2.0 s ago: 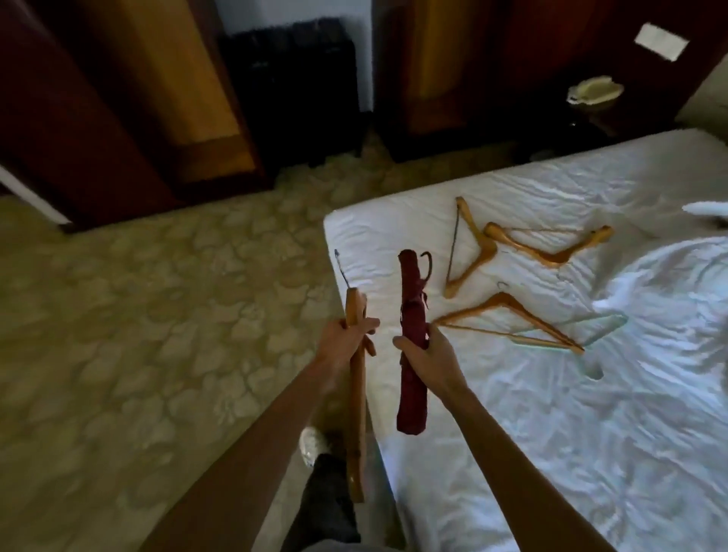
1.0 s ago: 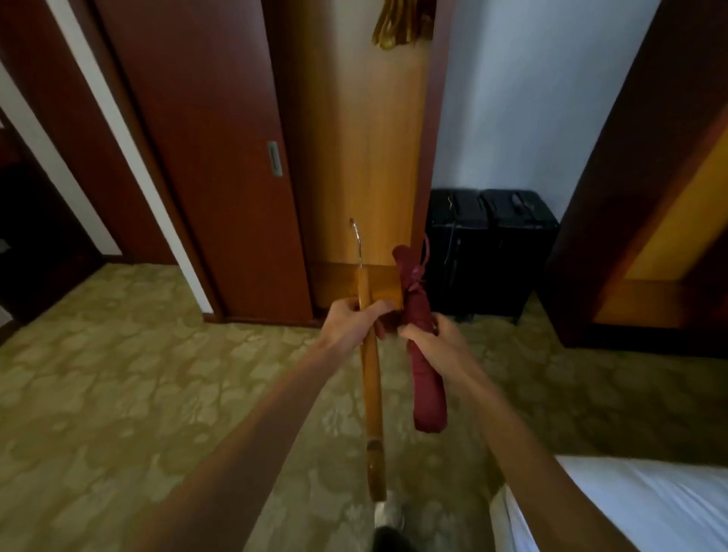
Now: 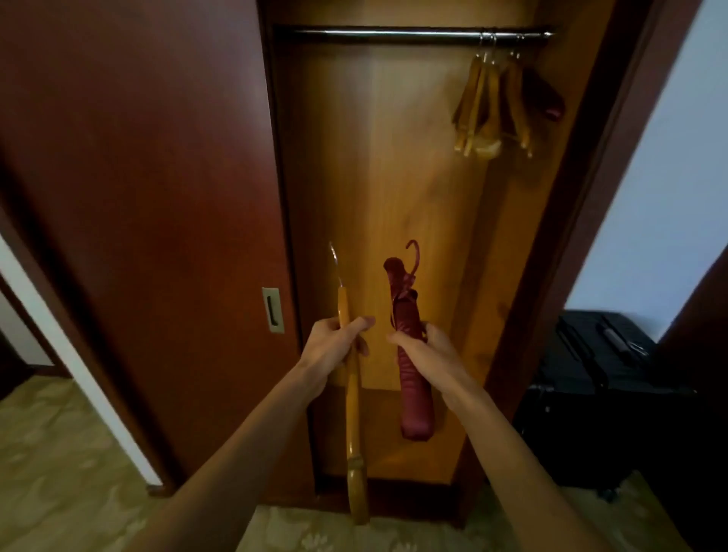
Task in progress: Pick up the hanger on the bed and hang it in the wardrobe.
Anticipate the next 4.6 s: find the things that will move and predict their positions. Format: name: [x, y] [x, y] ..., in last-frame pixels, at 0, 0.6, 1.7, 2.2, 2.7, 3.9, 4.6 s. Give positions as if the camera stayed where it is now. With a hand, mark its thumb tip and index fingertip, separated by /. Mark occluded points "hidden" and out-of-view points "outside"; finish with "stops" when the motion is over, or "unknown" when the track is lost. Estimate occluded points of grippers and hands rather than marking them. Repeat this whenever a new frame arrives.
slim light wooden hanger: [350, 364] [382, 177] [449, 114] [443, 117] hidden hidden hidden
burgundy padded hanger: [408, 336] [420, 159] [469, 96] [454, 99] hidden hidden hidden
left hand: [374, 317]/[370, 339] [397, 143]/[397, 159] [462, 57]/[465, 79] [435, 104]/[442, 117] [397, 343]/[399, 343] outside outside
right hand: [386, 333]/[396, 331] [406, 149]/[408, 158] [452, 75]/[469, 79] [446, 126]/[451, 125] [427, 316]/[426, 317] outside unknown

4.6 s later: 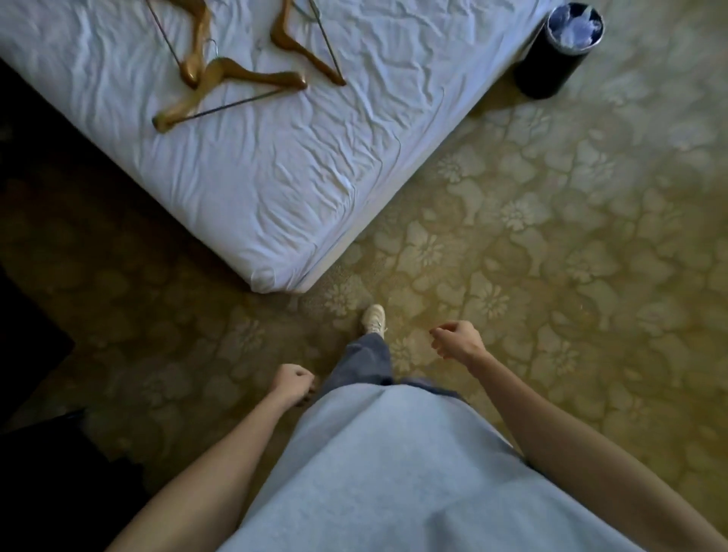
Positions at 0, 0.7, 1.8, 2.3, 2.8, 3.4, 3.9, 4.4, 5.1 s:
slim reddish-brown wooden hanger: [298, 43] [298, 43] [298, 43] [298, 43] [290, 36] outside outside [394, 52] outside
mint green plastic hanger: hidden outside outside outside outside outside outside [345, 25] [350, 523]
left hand: [306, 382]/[313, 391] [467, 122]/[473, 128] [380, 62]/[387, 57] [299, 28]/[304, 38] [296, 35]/[306, 37] outside outside [354, 36]/[376, 19] outside
right hand: [438, 333]/[432, 338] [579, 200]/[581, 204] [426, 6]/[426, 13] outside outside outside outside [346, 12]/[359, 17] outside

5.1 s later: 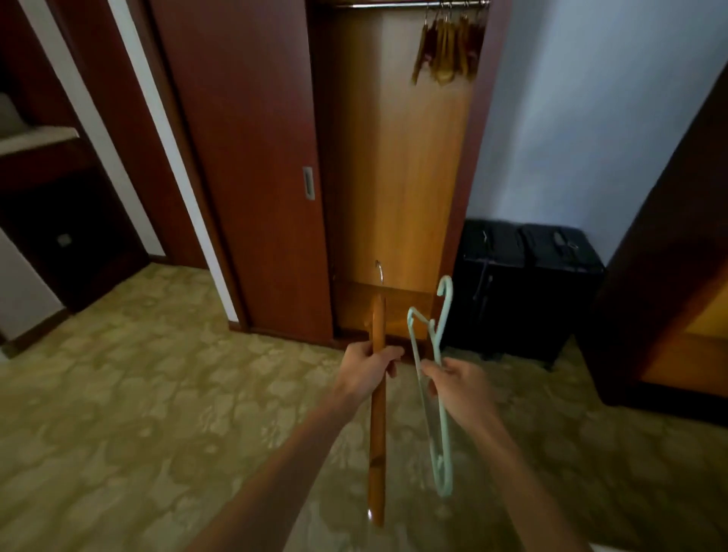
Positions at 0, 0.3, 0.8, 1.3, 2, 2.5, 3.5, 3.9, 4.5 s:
slim reddish-brown wooden hanger: [378, 376] [369, 280] [363, 181] [354, 110] [383, 43] [399, 43] [402, 49] [402, 49] hidden
mint green plastic hanger: [433, 381] [422, 310] [390, 197] [388, 129] [419, 48] [432, 51] [421, 59] [408, 67] hidden
left hand: [400, 350]/[399, 369] [386, 265]/[382, 278] [376, 172]/[375, 181] [366, 98]/[367, 109] [394, 18]/[399, 32] [410, 23]/[415, 37] [389, 83]/[389, 89] [389, 219]/[389, 220] [380, 270]/[375, 269]
right hand: [423, 363]/[419, 378] [410, 299]/[407, 313] [377, 177]/[377, 188] [373, 109]/[372, 120] [397, 27]/[396, 38] [412, 25]/[411, 34] [410, 75]/[417, 63] [405, 191]/[408, 189] [376, 298]/[371, 298]

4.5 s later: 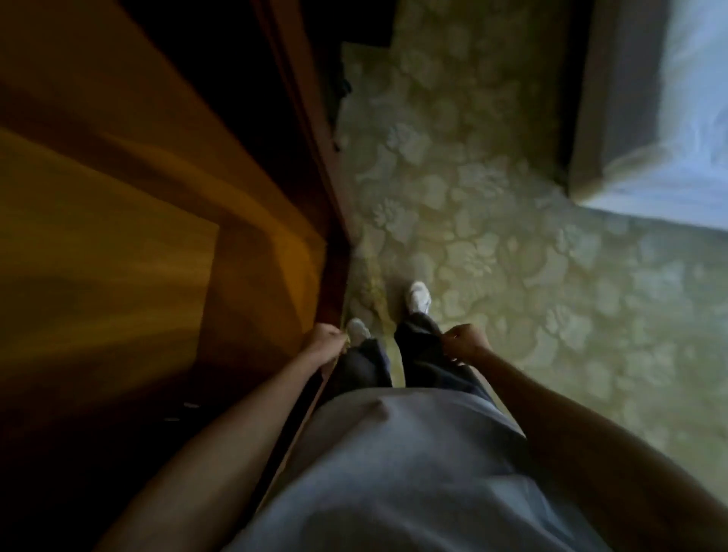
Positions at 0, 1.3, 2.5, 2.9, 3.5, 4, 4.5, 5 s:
left hand: [342, 339]/[345, 349] [571, 262]/[566, 269] outside outside outside outside outside outside
right hand: [442, 343]/[442, 353] [718, 339]/[709, 334] outside outside outside outside outside outside

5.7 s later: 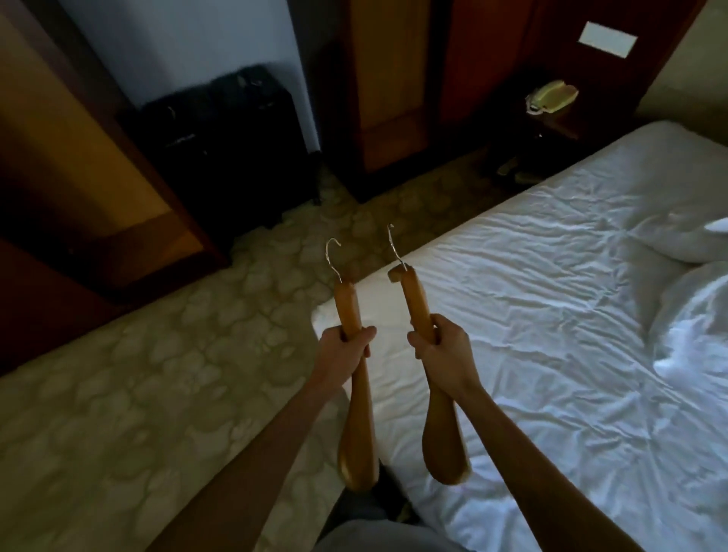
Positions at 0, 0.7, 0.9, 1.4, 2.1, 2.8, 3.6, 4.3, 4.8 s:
wide-shouldered wooden hanger: [356, 364] [114, 418] [6, 389] outside outside outside outside outside outside
wide-shouldered wooden hanger: [430, 359] [166, 372] [58, 344] outside outside outside outside outside outside
left hand: [372, 327]/[368, 350] [122, 358]/[127, 382] [15, 333]/[24, 357] outside outside outside outside outside outside
right hand: [413, 333]/[413, 326] [133, 349]/[136, 346] [26, 328]/[28, 324] outside outside outside outside outside outside

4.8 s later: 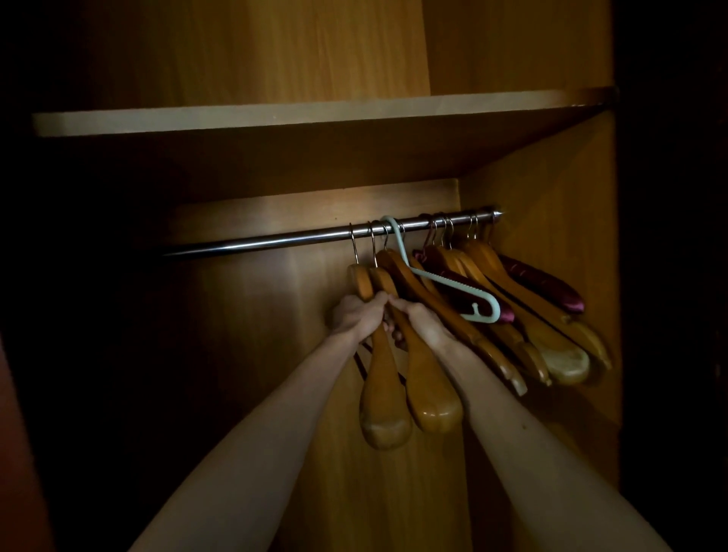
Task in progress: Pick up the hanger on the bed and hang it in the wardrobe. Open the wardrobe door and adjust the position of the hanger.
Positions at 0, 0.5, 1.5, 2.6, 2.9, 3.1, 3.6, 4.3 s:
wide-shouldered wooden hanger: [379, 347] [372, 357] [389, 438] [389, 438] [389, 438] [389, 438] hidden hidden
wide-shouldered wooden hanger: [415, 344] [412, 358] [424, 445] [424, 445] [424, 445] [424, 445] hidden hidden
dark red sliding wardrobe door: [17, 455] [17, 455] outside outside outside outside outside outside
left hand: [382, 289]/[390, 316] [348, 327]/[353, 334] outside outside outside outside outside outside
right hand: [398, 297]/[388, 309] [430, 357]/[412, 357] outside outside outside outside outside outside

